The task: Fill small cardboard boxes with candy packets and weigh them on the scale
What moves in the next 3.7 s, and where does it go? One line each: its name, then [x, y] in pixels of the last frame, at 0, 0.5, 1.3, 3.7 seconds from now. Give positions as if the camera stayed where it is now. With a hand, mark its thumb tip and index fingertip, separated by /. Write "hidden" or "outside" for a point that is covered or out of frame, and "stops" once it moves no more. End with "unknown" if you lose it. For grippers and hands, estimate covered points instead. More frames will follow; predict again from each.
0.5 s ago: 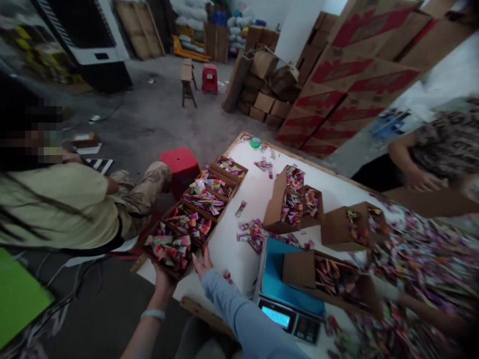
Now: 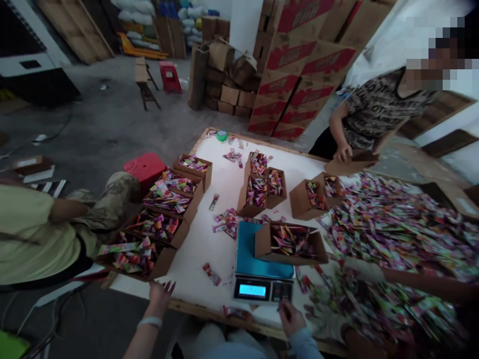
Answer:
small cardboard box of candy packets: [290, 244] [290, 244] [287, 246] [193, 248]
left hand: [157, 277]/[159, 274] [191, 277]/[191, 274] [208, 279]/[209, 276] [176, 260]/[179, 257]
right hand: [279, 303]/[277, 309] [337, 259]/[333, 258] [310, 245]/[307, 243] [205, 252]/[210, 249]

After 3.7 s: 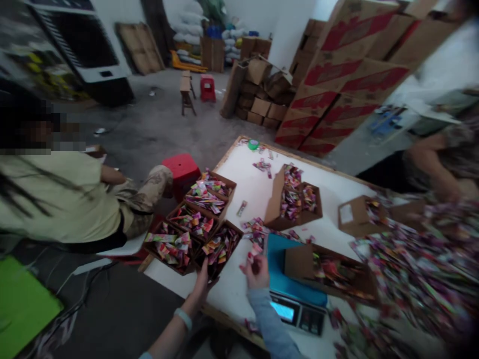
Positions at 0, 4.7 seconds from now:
left hand: [207, 259]/[208, 257] [254, 269]/[247, 265]
right hand: [240, 258]/[243, 255] [388, 284]/[378, 272]

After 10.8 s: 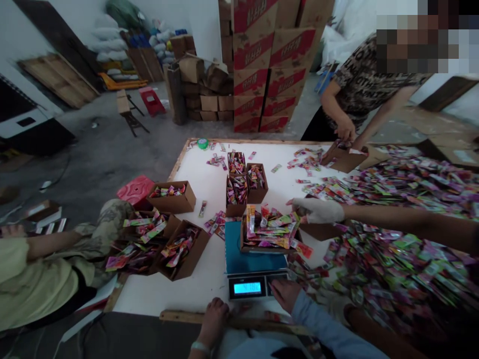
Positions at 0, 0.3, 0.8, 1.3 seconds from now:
left hand: [226, 313]/[228, 314] [223, 313]/[226, 314] [212, 292]/[216, 287] [218, 260]/[220, 255]
right hand: [273, 287]/[271, 290] [279, 283]/[276, 285] [287, 276]/[283, 277] [292, 261]/[290, 254]

